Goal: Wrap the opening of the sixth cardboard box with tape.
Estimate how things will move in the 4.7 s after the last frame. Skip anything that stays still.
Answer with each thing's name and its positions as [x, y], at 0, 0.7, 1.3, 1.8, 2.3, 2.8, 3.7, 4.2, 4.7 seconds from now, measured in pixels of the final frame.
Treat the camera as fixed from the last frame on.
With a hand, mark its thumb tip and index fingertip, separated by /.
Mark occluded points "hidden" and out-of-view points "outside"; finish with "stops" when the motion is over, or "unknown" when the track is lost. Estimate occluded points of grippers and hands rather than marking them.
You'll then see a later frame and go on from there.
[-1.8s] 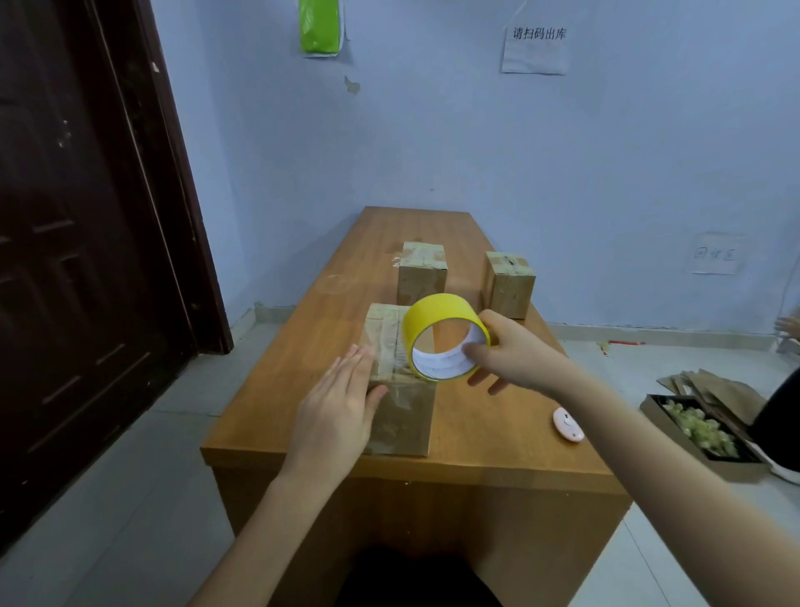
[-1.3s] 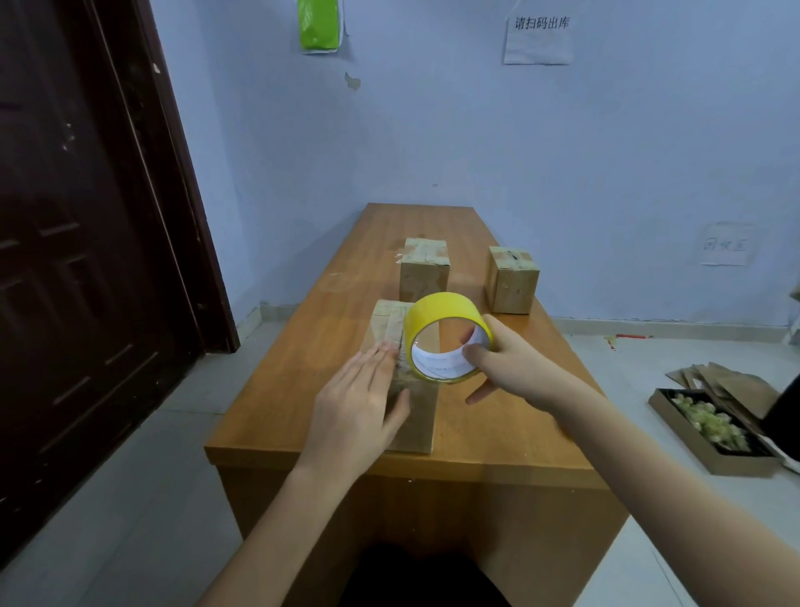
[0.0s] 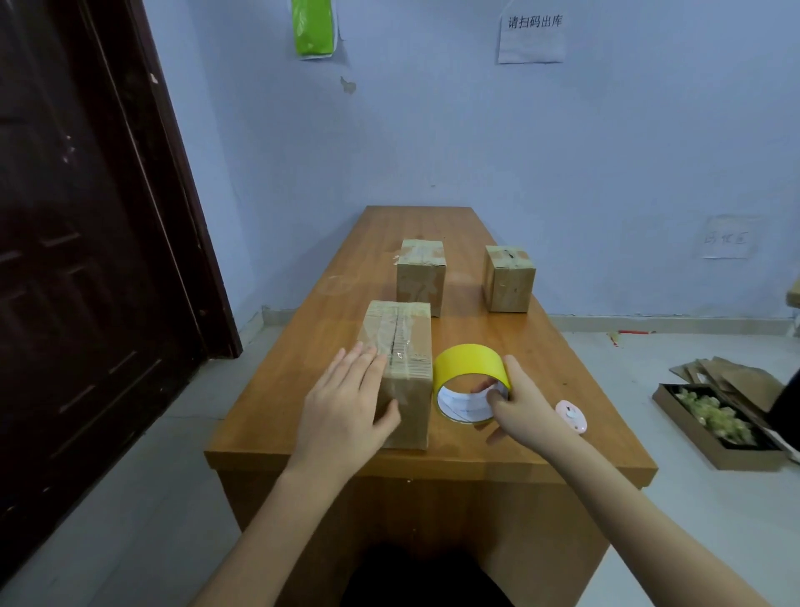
yellow tape roll: [471, 384] [471, 344] [416, 345] [391, 349] [435, 347] [472, 359] [472, 385] [476, 390] [476, 366]
taped cardboard box: [394, 373] [420, 370] [399, 379] [384, 384] [390, 381] [389, 380] [386, 380] [387, 375] [389, 373]
left hand: [391, 408]/[378, 359] [422, 375]/[415, 332] [366, 390]/[353, 346] [366, 419]/[349, 382] [378, 417]/[361, 373] [373, 419]/[362, 375] [372, 412]/[368, 371] [432, 427]/[430, 375] [424, 400]/[433, 360]
right hand: [485, 385]/[488, 381] [451, 358]/[467, 344] [432, 339]/[434, 341] [405, 352]/[408, 345] [443, 353]/[441, 352] [489, 359]/[484, 363] [487, 389]/[481, 393] [492, 396]/[484, 397] [458, 384]/[459, 381]

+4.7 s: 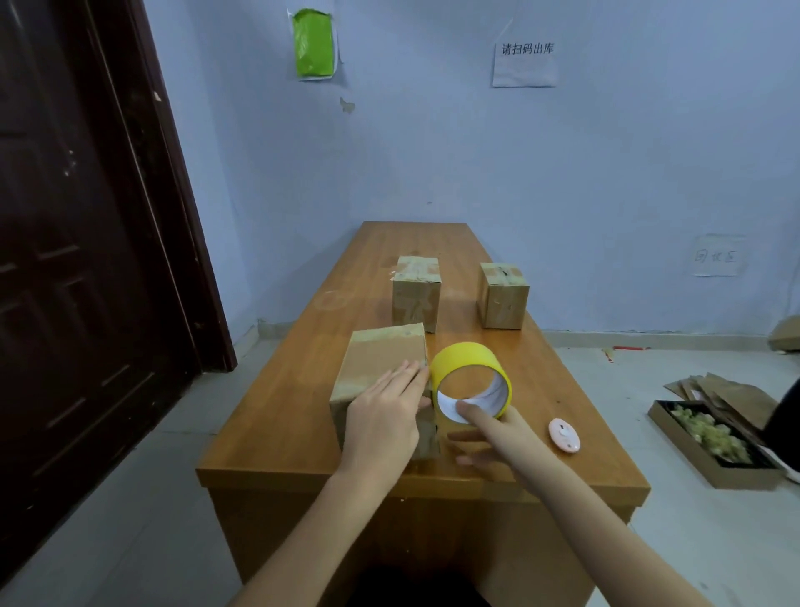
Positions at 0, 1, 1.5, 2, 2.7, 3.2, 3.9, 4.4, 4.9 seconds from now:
yellow tape roll: [470, 383] [444, 359] [399, 352] [399, 352] [383, 354] [384, 354] [409, 354] [456, 384] [456, 395]
taped cardboard box: [384, 390] [401, 394] [372, 400] [374, 400] [370, 402] [369, 401] [373, 398] stops
left hand: [418, 417]/[427, 377] [363, 397]/[372, 356] [367, 400]/[357, 364] [360, 407]/[353, 393] [359, 416]/[348, 422] [371, 409]/[348, 371] [393, 409]/[362, 368] [383, 407]/[368, 380] [424, 412]/[421, 367]
right hand: [452, 401]/[453, 398] [459, 355]/[454, 358] [408, 361]/[409, 355] [402, 359]/[427, 341] [372, 413]/[405, 337] [403, 368]/[401, 347] [413, 368]/[423, 360] [471, 386]/[471, 381] [464, 407]/[463, 398]

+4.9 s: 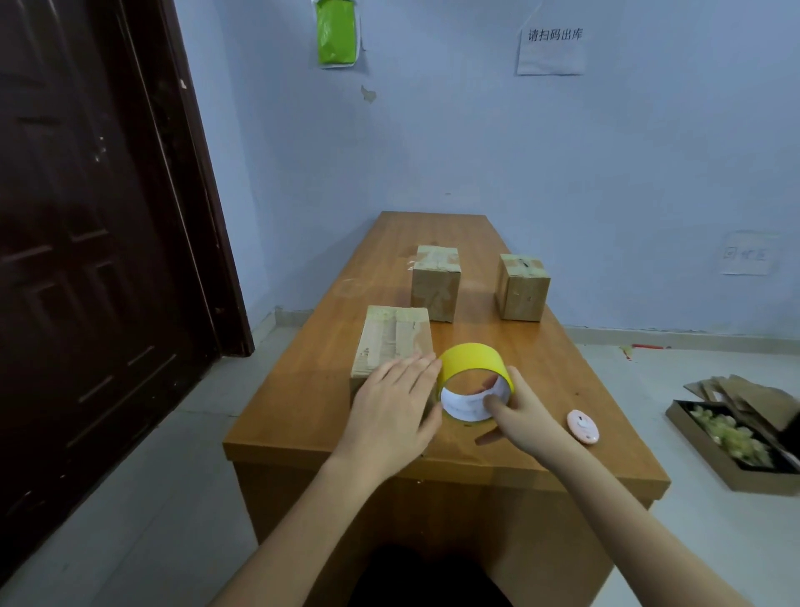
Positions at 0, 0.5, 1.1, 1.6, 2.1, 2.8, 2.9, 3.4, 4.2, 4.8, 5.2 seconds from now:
yellow tape roll: [475, 383] [470, 379] [491, 353] [472, 351] [413, 347] [444, 347] [445, 349] [474, 354] [486, 395] stops
taped cardboard box: [392, 378] [392, 378] [411, 357] [424, 374] [405, 384] [404, 382] [403, 381] stops
left hand: [445, 397]/[442, 353] [431, 403]/[402, 332] [459, 384]/[446, 327] [428, 371]/[415, 331] [389, 402]/[372, 373] [387, 406]/[375, 367] [387, 408]/[375, 368] [392, 407]/[379, 369] [425, 407]/[418, 366] [391, 394]/[385, 360] [451, 408]/[451, 340]
right hand: [484, 394]/[483, 386] [482, 380]/[489, 381] [469, 372]/[462, 366] [479, 366]/[475, 361] [425, 359]/[435, 359] [450, 357]/[453, 353] [452, 359]/[451, 361] [492, 354]/[486, 356] [503, 397]/[500, 401] stops

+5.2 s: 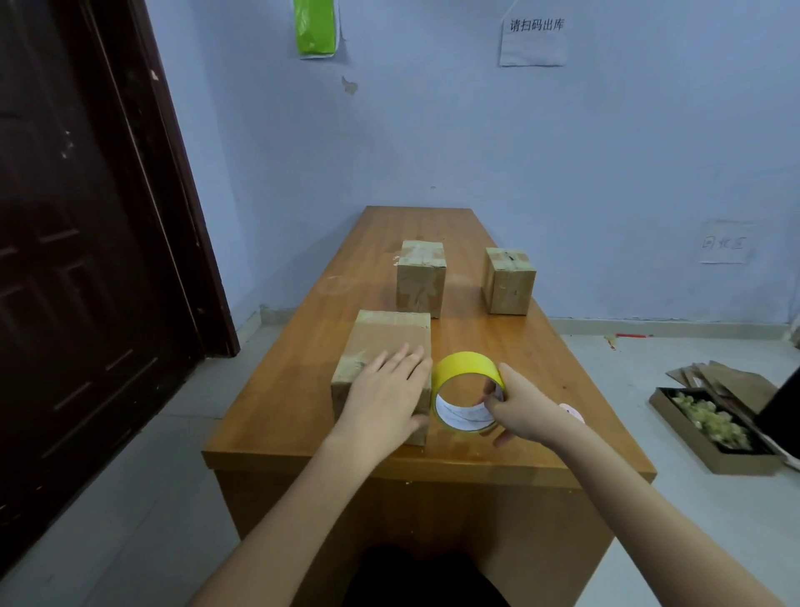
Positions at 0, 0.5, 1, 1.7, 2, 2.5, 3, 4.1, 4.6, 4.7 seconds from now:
yellow tape roll: [468, 392] [484, 349] [461, 341] [390, 336] [455, 342] [441, 339] [444, 345] [460, 348] [441, 345] [433, 343]
taped cardboard box: [384, 377] [401, 357] [424, 372] [386, 382] [390, 379] [379, 379] [378, 379] [392, 360] [405, 375] [400, 375]
left hand: [437, 407]/[436, 337] [452, 376]/[433, 316] [429, 375]/[393, 317] [377, 404]/[347, 374] [382, 400]/[355, 357] [412, 395]/[387, 329] [395, 413]/[377, 357] [422, 385]/[407, 335] [394, 380]/[376, 336] [386, 378]/[367, 335]
right hand: [485, 392]/[485, 394] [452, 364]/[446, 363] [472, 347]/[466, 349] [409, 342]/[410, 335] [477, 341]/[472, 340] [441, 350]/[438, 351] [451, 357]/[446, 357] [446, 365]/[452, 356] [455, 352]/[447, 345] [448, 344]/[441, 343]

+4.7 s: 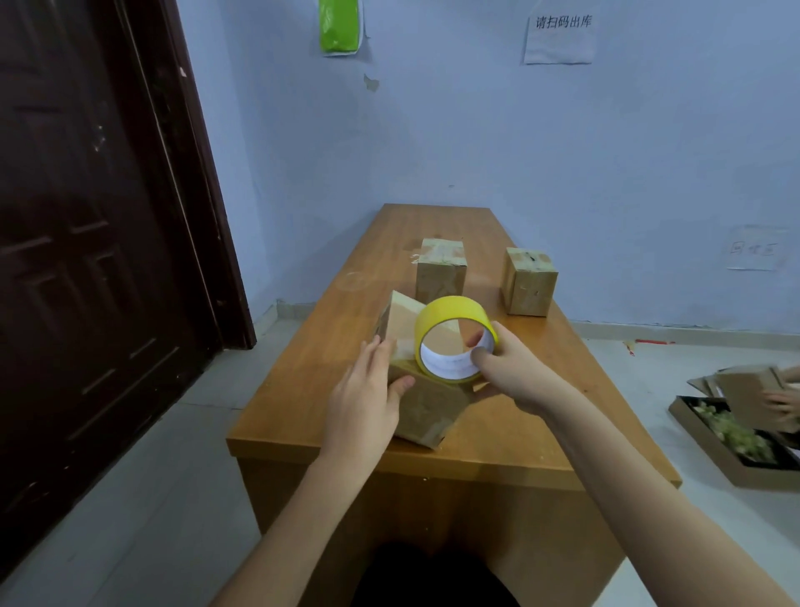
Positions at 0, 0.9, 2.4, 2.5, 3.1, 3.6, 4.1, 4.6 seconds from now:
yellow tape roll: [455, 340] [463, 341] [486, 389] [486, 388] [480, 331] [461, 331] [433, 327] [480, 376]
taped cardboard box: [422, 372] [410, 375] [408, 370] [406, 368] [432, 364] [425, 367] [398, 369] [397, 368]
left hand: [409, 374]/[390, 331] [389, 402]/[377, 363] [417, 395]/[403, 351] [444, 396]/[439, 335] [443, 366]/[428, 323] [434, 373]/[417, 317] [391, 393]/[366, 354] [389, 391]/[370, 345]
right hand: [471, 342]/[464, 342] [482, 339]/[486, 342] [501, 390]/[498, 393] [502, 388]/[501, 394] [479, 351]/[465, 353] [470, 334]/[462, 334] [451, 336]/[448, 331] [496, 377]/[495, 374]

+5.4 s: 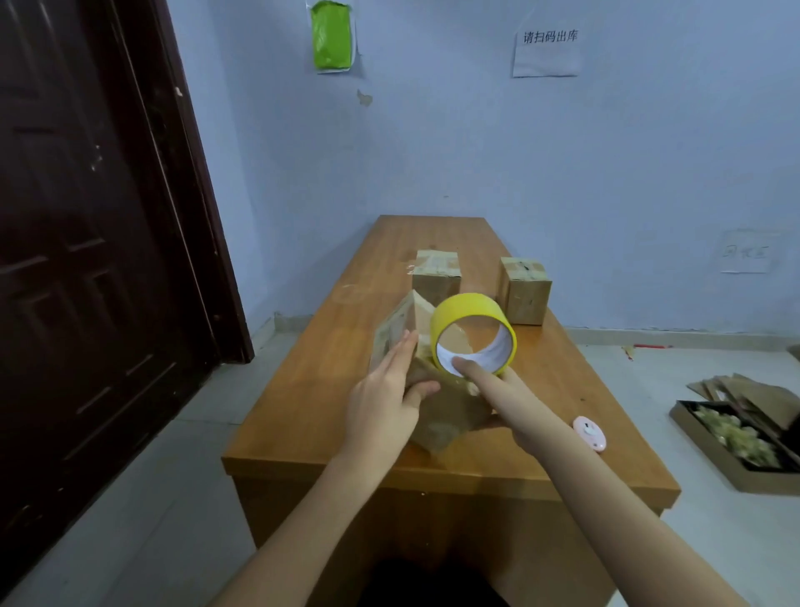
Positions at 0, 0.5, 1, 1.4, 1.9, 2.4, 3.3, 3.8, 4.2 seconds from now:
yellow tape roll: [472, 337] [442, 353] [429, 355] [468, 356] [502, 383] [513, 420] [520, 404] [517, 413] [500, 419]
taped cardboard box: [428, 373] [415, 387] [410, 390] [413, 387] [411, 387] stops
left hand: [435, 376]/[417, 322] [394, 400]/[376, 360] [411, 409]/[386, 365] [416, 408]/[397, 360] [404, 425]/[389, 379] [405, 425]/[393, 378] [454, 404]/[460, 362] [451, 407]/[458, 361] [459, 391]/[465, 388]
right hand: [450, 354]/[450, 350] [458, 354]/[452, 350] [446, 356]/[448, 360] [490, 348]/[489, 348] [519, 374]/[519, 385] [537, 416]/[541, 405] [461, 413]/[453, 368] [452, 428]/[452, 367] [587, 404]/[604, 422]

